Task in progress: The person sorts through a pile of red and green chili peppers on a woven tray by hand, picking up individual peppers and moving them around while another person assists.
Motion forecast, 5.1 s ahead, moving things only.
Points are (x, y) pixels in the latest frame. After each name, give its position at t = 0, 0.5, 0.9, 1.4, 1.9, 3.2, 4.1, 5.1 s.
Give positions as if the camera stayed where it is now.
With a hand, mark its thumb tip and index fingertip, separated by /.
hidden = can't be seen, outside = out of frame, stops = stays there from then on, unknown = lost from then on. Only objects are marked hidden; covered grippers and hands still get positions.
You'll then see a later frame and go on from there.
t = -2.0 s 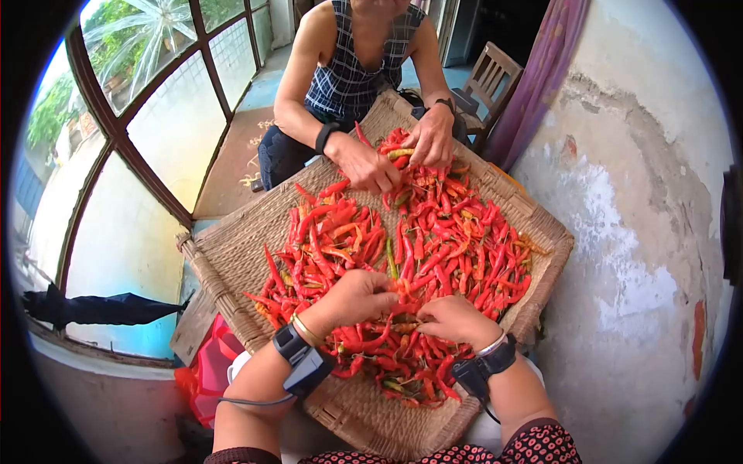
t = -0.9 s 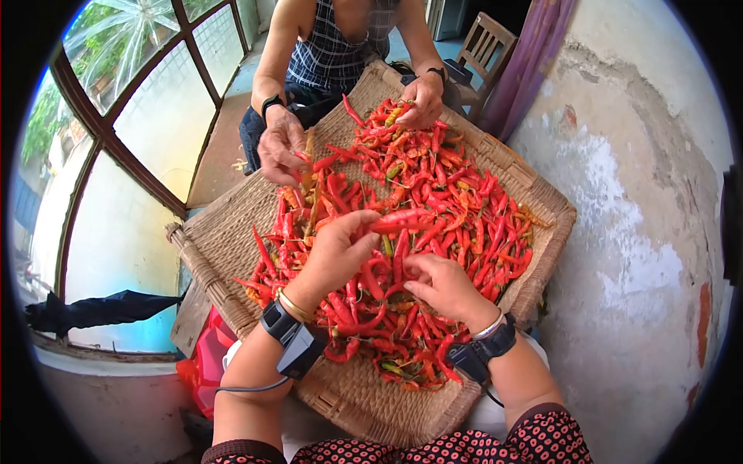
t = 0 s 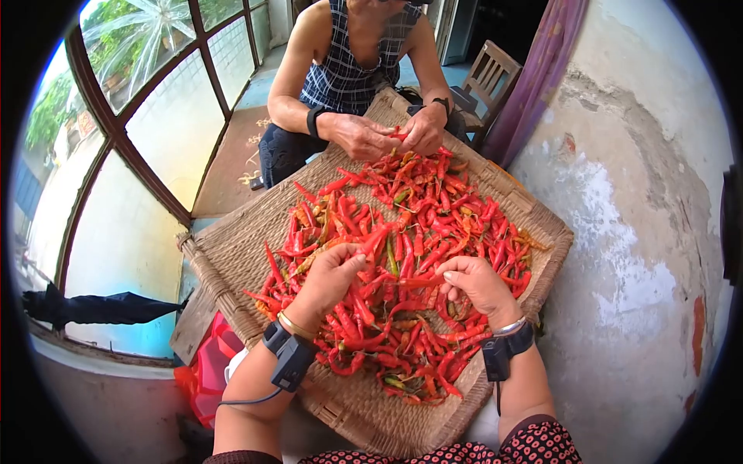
plump red chili pepper: (375, 240) (343, 254) (317, 265) (317, 265) hidden hidden hidden hidden
slender red chili pepper: (420, 282) (398, 260) (415, 281) (374, 300) hidden hidden hidden hidden
long red chili pepper: hidden hidden hidden (406, 305) (407, 304) (344, 252) hidden hidden
left hand: (363, 254)/(368, 254) (385, 271)/(390, 270) (394, 300)/(407, 283) (367, 260)/(376, 256) (348, 258)/(344, 245) (326, 213)/(336, 218) (337, 271)/(331, 267) (384, 319)/(380, 308)
right hand: (447, 271)/(437, 271) (419, 271)/(418, 244) (436, 264)/(436, 265) (435, 256)/(436, 237) (433, 294)/(425, 289) (423, 311)/(433, 311) (411, 300)/(411, 289) (418, 310)/(417, 294)

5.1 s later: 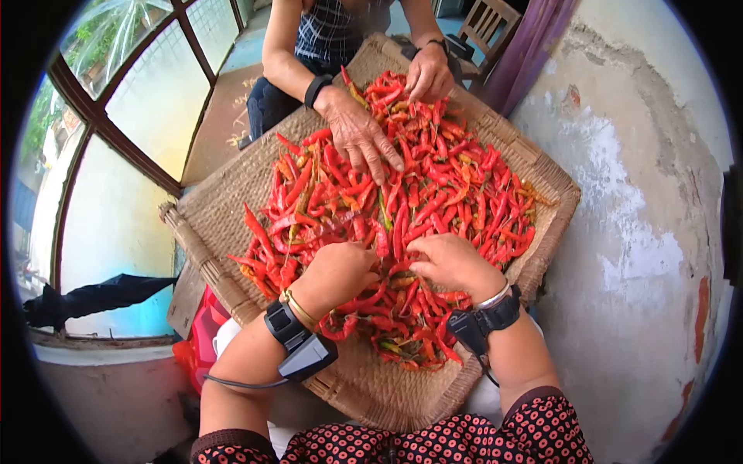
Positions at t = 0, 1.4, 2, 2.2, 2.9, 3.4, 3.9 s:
small orange-red chili pepper: hidden (368, 192) (401, 223) (372, 196) (366, 192) (366, 192) hidden
left hand: (376, 278)/(371, 266) (354, 205)/(365, 213) (383, 228)/(392, 231) (358, 209)/(366, 211) (397, 247)/(395, 247) (329, 238)/(327, 223) (345, 189)/(346, 176)
right hand: (414, 267)/(412, 249) (433, 250)/(429, 245) (417, 227)/(409, 225) (433, 253)/(427, 254) (402, 259)/(398, 249) (426, 205)/(428, 186) (384, 272)/(377, 242)

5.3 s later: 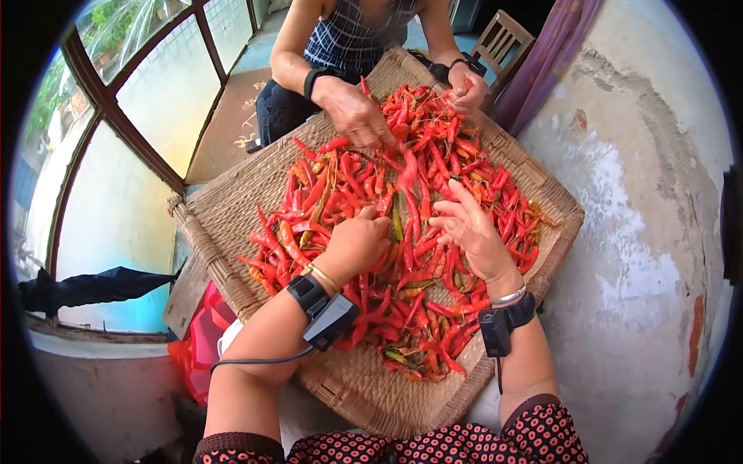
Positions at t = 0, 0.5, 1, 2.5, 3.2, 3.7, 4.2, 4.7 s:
red chili pepper: hidden (409, 242) (435, 242) hidden hidden hidden hidden hidden
long curved red chili pepper: hidden hidden hidden hidden hidden (350, 284) (356, 289) (415, 215)
left hand: (385, 243)/(382, 228) (405, 246)/(404, 233) (390, 268)/(384, 257) (283, 252)/(292, 247) (377, 272)/(366, 258) (310, 218)/(300, 204) (329, 242)/(330, 234) (311, 228)/(309, 224)
right hand: (448, 222)/(444, 190) (413, 248)/(414, 227) (435, 239)/(434, 239) (424, 244)/(419, 232) (398, 269)/(387, 266) (377, 309)/(366, 281) (376, 322)/(369, 305) (437, 233)/(423, 224)

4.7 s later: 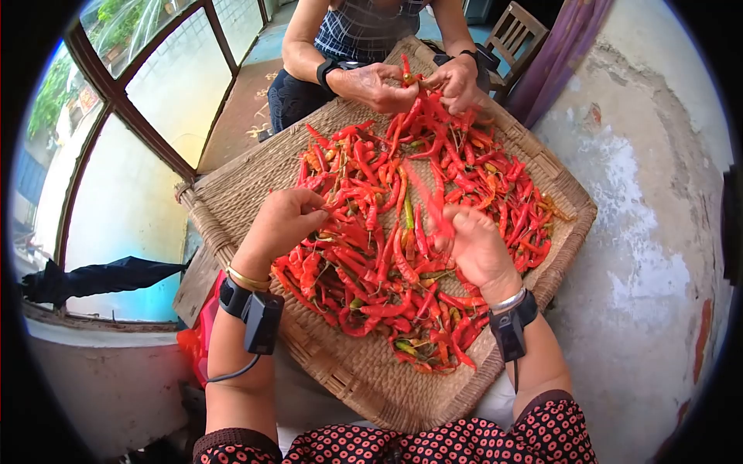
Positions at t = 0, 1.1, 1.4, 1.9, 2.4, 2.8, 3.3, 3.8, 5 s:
tapered red chili pepper: hidden hidden hidden hidden (464, 301) (464, 301) (444, 317) (461, 308) hidden
left hand: (323, 216)/(321, 212) (367, 270)/(374, 251) (397, 261)/(401, 249) (376, 282)/(378, 263) (375, 281)/(379, 269) (381, 280)/(382, 272) (390, 255)/(393, 238) (392, 253)/(406, 233) (395, 253)/(396, 247)
right hand: (450, 223)/(437, 213) (454, 211)/(453, 197) (408, 257)/(402, 252) (421, 246)/(424, 224) (432, 258)/(437, 258) (419, 252)/(415, 228) (462, 328)/(459, 320) (468, 299)/(467, 280) (465, 324)/(465, 312)

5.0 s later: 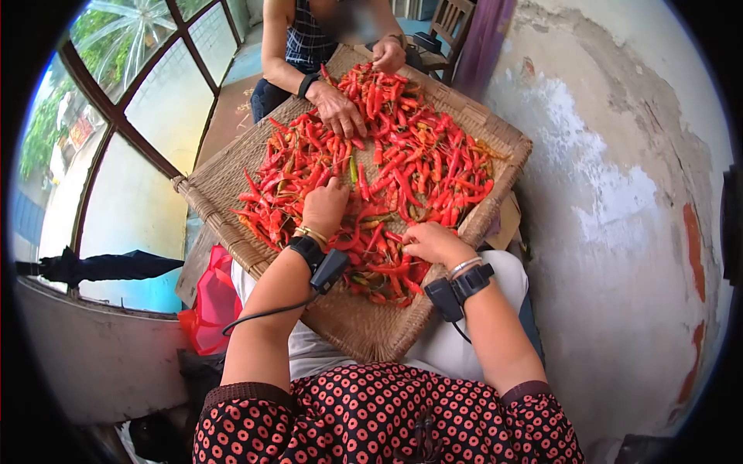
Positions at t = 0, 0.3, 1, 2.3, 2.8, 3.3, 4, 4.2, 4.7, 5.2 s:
bright red chili pepper: hidden hidden hidden hidden (374, 192) (349, 162) hidden hidden hidden hidden
left hand: (341, 198)/(341, 194) (346, 194)/(346, 191) (379, 218)/(381, 209) (401, 241)/(406, 232) (368, 188)/(374, 186) (372, 243)/(359, 233) (360, 167)/(350, 156) (381, 218)/(378, 200) (385, 233)/(384, 218) (385, 193)/(387, 194)
right hand: (408, 250)/(408, 242) (410, 248)/(408, 245) (404, 238)/(404, 237) (373, 213)/(378, 208) (391, 165)/(386, 166) (384, 190)/(386, 187) (397, 174)/(400, 172) (424, 160)/(428, 157) (438, 176)/(445, 171) (385, 199)/(375, 190)

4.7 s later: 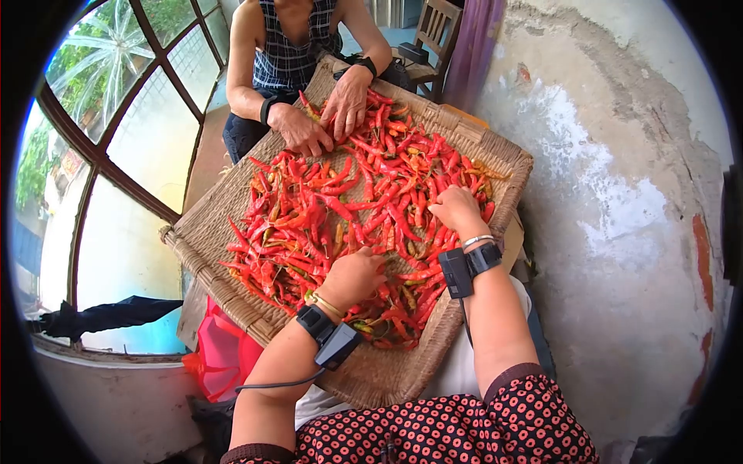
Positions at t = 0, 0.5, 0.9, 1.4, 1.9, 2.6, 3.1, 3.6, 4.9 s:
thick red chili pepper: hidden (359, 230) (359, 191) hidden hidden hidden hidden hidden hidden
large red chili pepper: hidden hidden hidden (412, 250) (374, 211) (343, 183) (343, 183) hidden hidden
left hand: (384, 279)/(381, 263) (380, 239)/(382, 239) (368, 201)/(373, 199) (415, 261)/(416, 251) (385, 210)/(392, 221) (395, 246)/(397, 236) (396, 242)/(398, 232) (393, 236)/(394, 227) (401, 244)/(398, 227)
right hand: (435, 208)/(443, 202) (380, 252)/(368, 239) (452, 232)/(455, 222) (427, 241)/(426, 242) (425, 226)/(424, 217) (411, 250)/(410, 238) (399, 241)/(399, 230) (396, 244)/(397, 241) (398, 218)/(401, 204)

